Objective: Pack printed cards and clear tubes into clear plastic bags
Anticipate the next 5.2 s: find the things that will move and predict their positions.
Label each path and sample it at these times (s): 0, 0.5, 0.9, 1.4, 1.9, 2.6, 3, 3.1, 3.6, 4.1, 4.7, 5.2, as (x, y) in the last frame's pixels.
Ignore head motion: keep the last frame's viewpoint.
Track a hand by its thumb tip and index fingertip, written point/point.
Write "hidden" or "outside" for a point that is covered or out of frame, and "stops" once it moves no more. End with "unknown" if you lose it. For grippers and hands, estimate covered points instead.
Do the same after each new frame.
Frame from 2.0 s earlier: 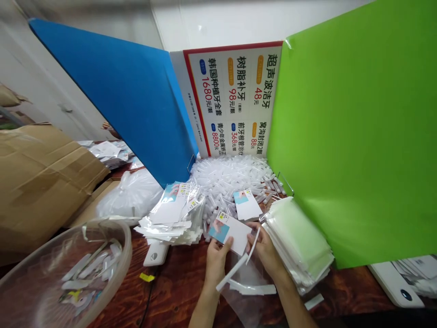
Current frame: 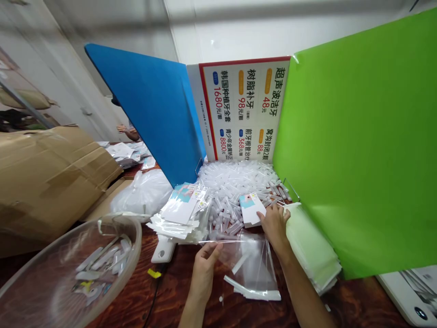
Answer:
white and blue printed card: (253, 208) (251, 251) (252, 245) (248, 247) (253, 254) (237, 239) (235, 245) (232, 243) (215, 240) (176, 206) stops
clear plastic bag: (225, 253) (224, 246) (227, 247) (229, 253) (223, 246) (222, 242) (229, 247) (230, 247) (222, 245) (175, 212) stops
white and blue printed card: hidden (252, 206) (252, 206) (252, 206) (252, 206) (252, 206) (252, 206) (252, 206) (252, 206) (252, 206) (249, 204) (262, 222)
clear plastic bag: hidden hidden hidden hidden hidden hidden hidden hidden hidden (254, 264) (250, 263) (233, 252)
left hand: (221, 244)/(220, 248) (219, 240)/(218, 244) (222, 241)/(223, 243) (230, 243)/(230, 248) (219, 240)/(216, 248) (229, 242)/(228, 239) (232, 248)/(231, 249) (235, 250)/(234, 243) (230, 249)/(227, 245) (170, 205)/(165, 204) (239, 253)/(234, 235) (223, 239)/(223, 245)
right hand: (260, 208)/(264, 209) (263, 233)/(259, 235) (263, 231)/(259, 232) (259, 231)/(255, 234) (262, 236)/(258, 238) (256, 231)/(251, 231) (253, 238)/(251, 235) (251, 238)/(250, 236) (240, 241)/(238, 247) (249, 209)/(249, 209) (260, 207)/(261, 206) (275, 221)/(272, 222)

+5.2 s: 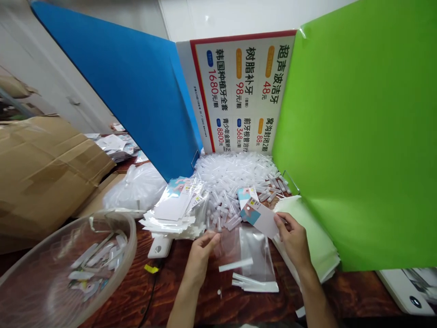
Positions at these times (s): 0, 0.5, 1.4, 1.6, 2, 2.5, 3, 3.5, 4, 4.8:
white and blue printed card: (261, 218) (250, 248) (175, 195) stops
clear plastic bag: (231, 248) (227, 243) (175, 201) (174, 204) stops
white and blue printed card: (247, 195) (247, 195) (247, 195) (247, 195) (248, 201) (256, 207) (241, 256) (238, 234) (225, 225) (202, 201)
clear plastic bag: hidden hidden (254, 259) (254, 259) (255, 258) (231, 251) (226, 233) (228, 233) (229, 229) (204, 207)
left hand: (220, 235)/(221, 241) (211, 229)/(210, 229) (170, 197)/(166, 194) (170, 193)/(169, 193) (250, 257)/(242, 244) (227, 248)/(220, 249) (216, 228)/(207, 225) (225, 232)/(220, 231) (241, 240)/(238, 234) (201, 219)/(202, 230)
right hand: (275, 216)/(271, 217) (262, 236)/(260, 237) (255, 204)/(252, 202) (250, 204)/(257, 201) (252, 204)/(258, 200) (270, 212)/(268, 206) (252, 247)/(244, 243) (251, 230)/(247, 229) (244, 233)/(242, 230) (242, 218)/(239, 219)

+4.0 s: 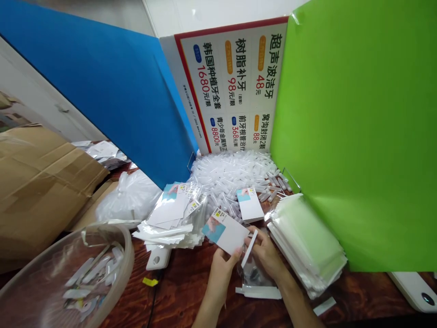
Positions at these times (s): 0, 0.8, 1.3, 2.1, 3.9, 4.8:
white and blue printed card: (225, 231) (198, 209) (170, 204) (168, 204) (168, 204) hidden
clear plastic bag: (230, 235) (201, 215) (169, 210) (167, 211) (167, 211) hidden
white and blue printed card: (250, 203) (250, 203) (250, 203) (257, 200) (225, 232) (173, 204)
clear plastic bag: hidden (259, 265) (259, 265) (248, 258) (233, 241) (171, 210)
left hand: (242, 246)/(240, 239) (197, 229)/(201, 240) (155, 220)/(144, 230) (234, 252)/(235, 246) (236, 248)/(232, 238) (166, 211)/(161, 209)
right hand: (246, 239)/(243, 235) (242, 223)/(239, 225) (252, 206)/(261, 205) (268, 205)/(267, 201) (246, 244)/(246, 242) (252, 209)/(256, 206)

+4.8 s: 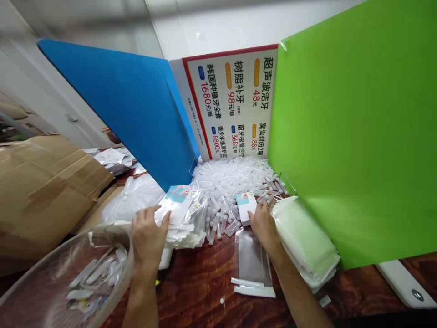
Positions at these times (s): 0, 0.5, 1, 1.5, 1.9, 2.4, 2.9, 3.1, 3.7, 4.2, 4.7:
white and blue printed card: (247, 205) (247, 204) (249, 203) (245, 247) (236, 235) (228, 232) (176, 204) (174, 206) (178, 207) stops
clear plastic bag: (253, 259) (252, 261) (229, 251) (219, 237) (224, 236) (232, 235) (175, 210) (172, 212) (175, 213) stops
white and blue printed card: hidden hidden hidden (246, 206) (246, 206) (246, 206) (246, 206) (246, 206) (252, 206) (258, 230) (248, 257)
clear plastic bag: hidden hidden hidden hidden (252, 267) (252, 267) (252, 267) (252, 267) (252, 264) (233, 256) (222, 244)
left hand: (170, 211)/(165, 209) (239, 257)/(234, 238) (230, 247)/(223, 248) (216, 231)/(210, 231) (226, 233)/(221, 229) (242, 240)/(237, 231) (168, 208)/(163, 206) (168, 207)/(165, 207) (240, 256)/(236, 239) (217, 243)/(211, 245) (214, 235)/(204, 236)
right hand: (249, 210)/(253, 208) (254, 209)/(257, 206) (253, 210)/(259, 204) (254, 231)/(249, 230) (252, 226)/(248, 224) (248, 232)/(248, 219) (253, 208)/(251, 207) (251, 208)/(258, 205) (260, 207)/(258, 204) (270, 228)/(266, 226) (258, 247)/(253, 244)

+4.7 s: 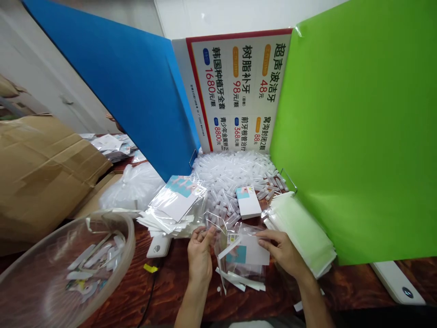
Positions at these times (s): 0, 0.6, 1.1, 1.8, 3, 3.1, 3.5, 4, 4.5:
white and blue printed card: (247, 251) (247, 247) (225, 228) (172, 191) (177, 197) stops
clear plastic bag: (222, 237) (224, 236) (229, 234) (170, 197) (175, 203) stops
white and blue printed card: (248, 200) (248, 200) (248, 200) (248, 200) (248, 205) (247, 208) (248, 226) (252, 230) (248, 264)
clear plastic bag: hidden hidden hidden (241, 265) (243, 260) (242, 260) (224, 248) (223, 242) (222, 244)
left hand: (214, 228)/(203, 228) (217, 230)/(210, 232) (232, 234)/(228, 232) (169, 193)/(166, 193) (232, 258)/(229, 249) (232, 257)/(230, 251) (221, 235)/(219, 237) (214, 236)/(220, 233) (212, 231)/(213, 232)
right hand: (257, 240)/(252, 238) (256, 235)/(251, 233) (243, 230)/(239, 219) (231, 262)/(223, 247) (255, 209)/(256, 204) (255, 210)/(256, 205) (262, 229)/(259, 221) (266, 231)/(262, 222) (259, 248)/(247, 246)

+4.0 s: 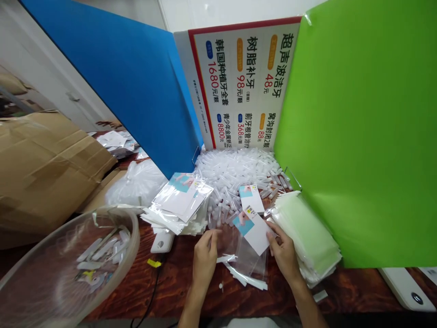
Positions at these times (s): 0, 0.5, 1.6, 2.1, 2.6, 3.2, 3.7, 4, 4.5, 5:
white and blue printed card: (254, 230) (250, 263) (228, 228) (176, 194) (174, 194) (174, 194) (174, 194) (174, 194) hidden hidden
clear plastic bag: (225, 241) (224, 243) (236, 237) (174, 202) (171, 201) (171, 201) (171, 201) (171, 201) hidden hidden
white and blue printed card: (251, 197) (251, 197) (251, 197) (251, 197) (250, 199) (258, 208) (252, 254) (244, 237) (194, 209) (175, 194)
clear plastic bag: hidden hidden hidden (249, 256) (249, 256) (236, 255) (226, 234) (227, 236) (197, 220) (172, 200)
left hand: (216, 235)/(222, 232) (214, 230)/(215, 230) (232, 235)/(234, 238) (170, 187)/(167, 187) (233, 248)/(224, 228) (222, 244)/(218, 232) (217, 230)/(217, 231) (230, 237)/(231, 235) (192, 221)/(183, 214) (185, 211)/(186, 209)
right hand: (268, 231)/(265, 221) (261, 248)/(249, 245) (245, 239)/(240, 228) (254, 202)/(256, 200) (260, 203)/(261, 200) (270, 213)/(269, 209) (262, 241)/(254, 239) (257, 231)/(250, 225) (249, 216)/(242, 209) (254, 204)/(258, 202)

